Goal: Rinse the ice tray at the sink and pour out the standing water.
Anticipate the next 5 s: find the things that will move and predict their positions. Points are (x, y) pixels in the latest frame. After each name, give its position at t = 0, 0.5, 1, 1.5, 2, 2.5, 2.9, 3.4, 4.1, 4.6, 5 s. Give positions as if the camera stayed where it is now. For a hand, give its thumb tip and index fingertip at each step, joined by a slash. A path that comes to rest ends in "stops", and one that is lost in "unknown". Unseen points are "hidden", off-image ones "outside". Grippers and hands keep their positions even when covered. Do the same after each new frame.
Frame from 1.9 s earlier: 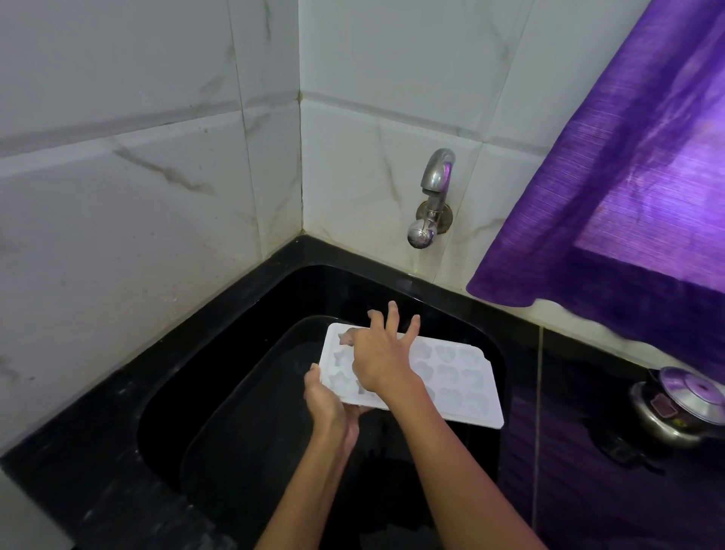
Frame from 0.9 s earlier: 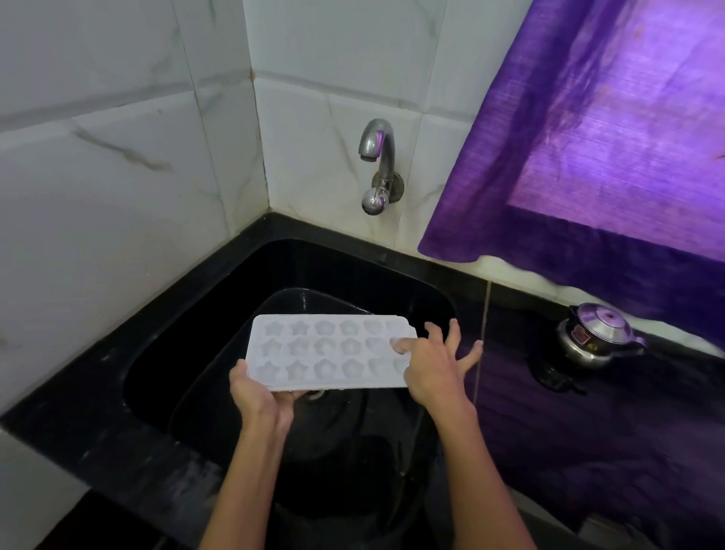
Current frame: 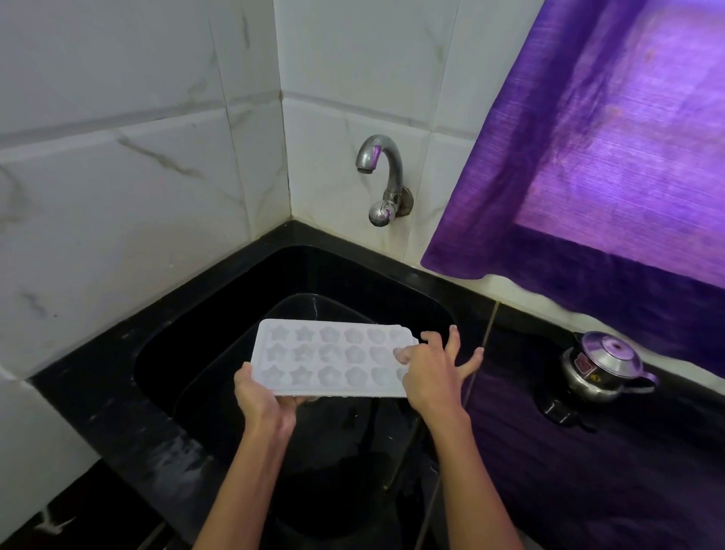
white ice tray: (339, 357) (339, 359) (336, 361) (340, 360) (340, 360) (347, 364) (346, 364) (352, 365) (353, 371) stops
left hand: (250, 363)/(286, 348) (251, 364)/(287, 349) (248, 366)/(285, 350) (250, 367)/(286, 349) (250, 368)/(287, 350) (254, 372)/(290, 354) (251, 371)/(291, 353) (256, 370)/(296, 352) stops
right hand: (419, 372)/(393, 362) (411, 376)/(371, 353) (408, 372)/(370, 345) (406, 373)/(376, 351) (398, 369)/(372, 346) (384, 381)/(353, 354) (383, 384)/(351, 355) (375, 381)/(333, 351) (367, 384)/(331, 357) (362, 388)/(325, 361) (346, 378)/(311, 351)

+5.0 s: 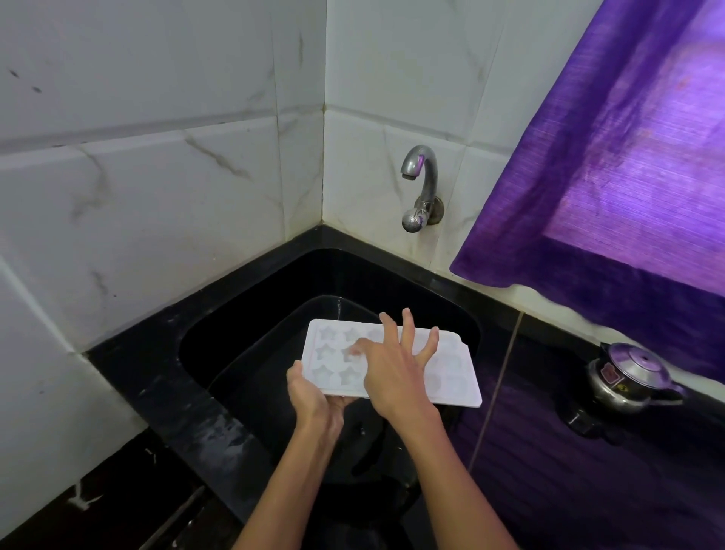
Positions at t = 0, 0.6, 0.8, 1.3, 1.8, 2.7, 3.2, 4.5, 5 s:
white ice tray: (390, 363) (389, 367) (390, 368) (400, 366) (396, 367) (353, 348) (350, 350) (357, 353) (358, 353)
left hand: (299, 361)/(333, 348) (297, 366)/(332, 353) (298, 366)/(333, 352) (306, 361)/(341, 349) (306, 363)/(339, 355) (265, 356)/(297, 336) (263, 358)/(294, 339) (270, 360)/(303, 344) (271, 362)/(303, 345)
right hand: (384, 368)/(351, 342) (369, 373)/(341, 353) (370, 378)/(342, 355) (377, 369)/(354, 349) (340, 371)/(320, 348) (442, 367)/(412, 346) (436, 381)/(408, 368) (415, 386)/(388, 365) (409, 387)/(393, 366)

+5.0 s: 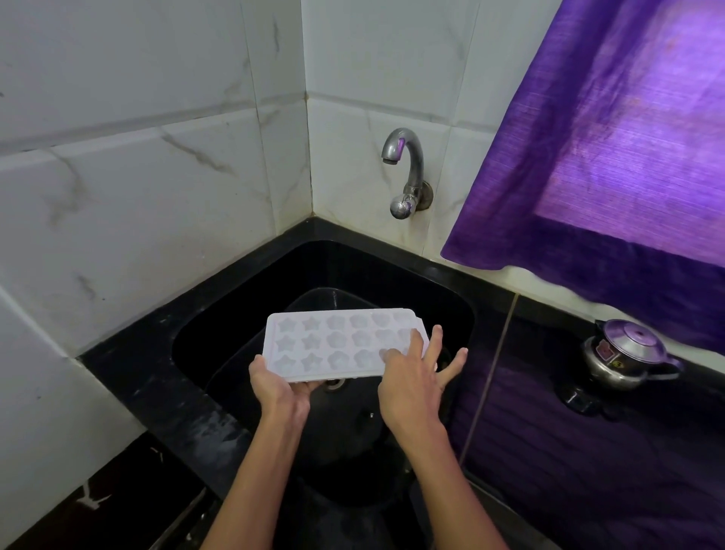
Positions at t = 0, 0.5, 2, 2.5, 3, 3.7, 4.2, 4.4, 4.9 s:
white ice tray: (348, 344) (355, 345) (356, 347) (359, 348) (357, 349) (371, 353) (368, 352) (368, 350) (374, 355)
left hand: (260, 357)/(292, 338) (266, 356)/(297, 339) (268, 356)/(300, 339) (271, 355)/(303, 339) (270, 355)/(303, 339) (280, 356)/(317, 346) (276, 358)/(316, 347) (281, 356)/(321, 345) (292, 354)/(330, 354)
right hand: (399, 374)/(383, 355) (400, 373)/(373, 349) (395, 371)/(368, 347) (367, 376)/(343, 359) (365, 378)/(340, 364) (339, 374)/(324, 360) (337, 374)/(322, 361) (327, 377)/(309, 354) (303, 371)/(298, 367)

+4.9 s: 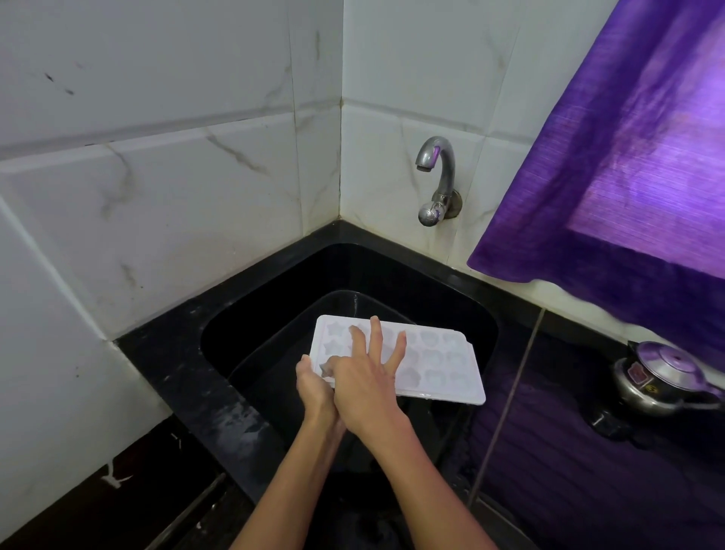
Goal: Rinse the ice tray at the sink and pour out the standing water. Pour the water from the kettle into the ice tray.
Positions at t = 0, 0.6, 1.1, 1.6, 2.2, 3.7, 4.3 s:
white ice tray: (397, 359) (393, 360) (397, 365) (420, 358) (436, 290) (589, 437) (586, 439)
left hand: (316, 352)/(353, 355) (307, 353)/(345, 348) (313, 359)/(347, 351) (337, 386)/(336, 395) (358, 372)/(361, 378) (517, 391)/(505, 379) (534, 381)/(512, 359)
right hand: (326, 369)/(322, 365) (341, 378)/(319, 362) (460, 361)/(452, 368) (445, 330)/(452, 317) (447, 307)/(462, 277) (699, 483)/(699, 481) (724, 404)/outside

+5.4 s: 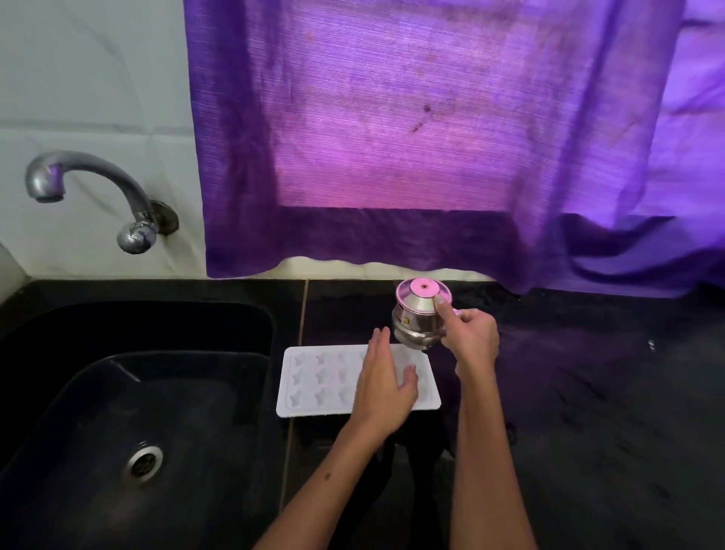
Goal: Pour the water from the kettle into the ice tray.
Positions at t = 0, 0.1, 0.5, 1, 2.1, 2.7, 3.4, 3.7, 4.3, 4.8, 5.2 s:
small steel kettle with lid: (420, 313) (432, 325) (459, 350) (459, 359) (440, 350) (439, 355) (422, 346) (420, 348) (418, 347) (400, 340) (397, 347)
left hand: (410, 362)/(383, 322) (424, 376)/(392, 331) (475, 413)/(437, 352) (476, 420)/(446, 356) (459, 412)/(423, 355) (456, 415)/(421, 358) (441, 409)/(405, 355) (441, 411)/(406, 356) (433, 409)/(407, 352) (419, 399)/(387, 350) (420, 402)/(389, 354)
right hand: (438, 295)/(441, 324) (452, 305)/(454, 336) (480, 324)/(485, 351) (473, 334)/(478, 356) (459, 332)/(461, 341) (455, 331)/(457, 342) (442, 329)/(445, 334) (436, 329)/(440, 334) (438, 331)/(438, 336) (419, 324)/(422, 332) (412, 329)/(416, 334)

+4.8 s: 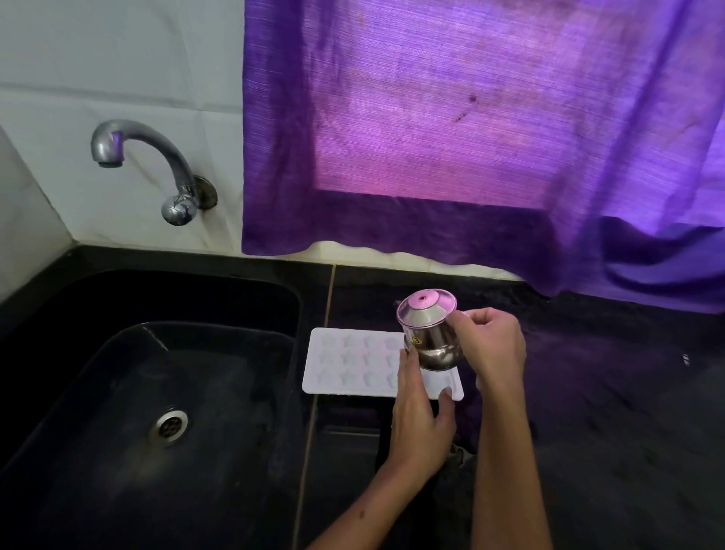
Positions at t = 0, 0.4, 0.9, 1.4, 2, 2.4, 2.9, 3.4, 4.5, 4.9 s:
small steel kettle with lid: (432, 328) (428, 335) (427, 336) (425, 318) (405, 326) (406, 329) (392, 320) (375, 327) (458, 320) (499, 352)
left hand: (446, 387)/(416, 337) (447, 390)/(418, 341) (445, 394)/(413, 344) (438, 382)/(406, 329) (432, 385)/(393, 341) (430, 389)/(394, 346) (413, 381)/(373, 336) (405, 381)/(363, 341) (467, 388)/(437, 329) (508, 421)/(491, 354)
right hand: (452, 314)/(454, 322) (444, 318)/(447, 323) (443, 316)/(446, 323) (447, 302)/(449, 310) (422, 305)/(425, 311) (419, 308)/(424, 314) (411, 303)/(414, 310) (389, 303)/(395, 310) (464, 300)/(481, 315) (503, 327)/(520, 335)

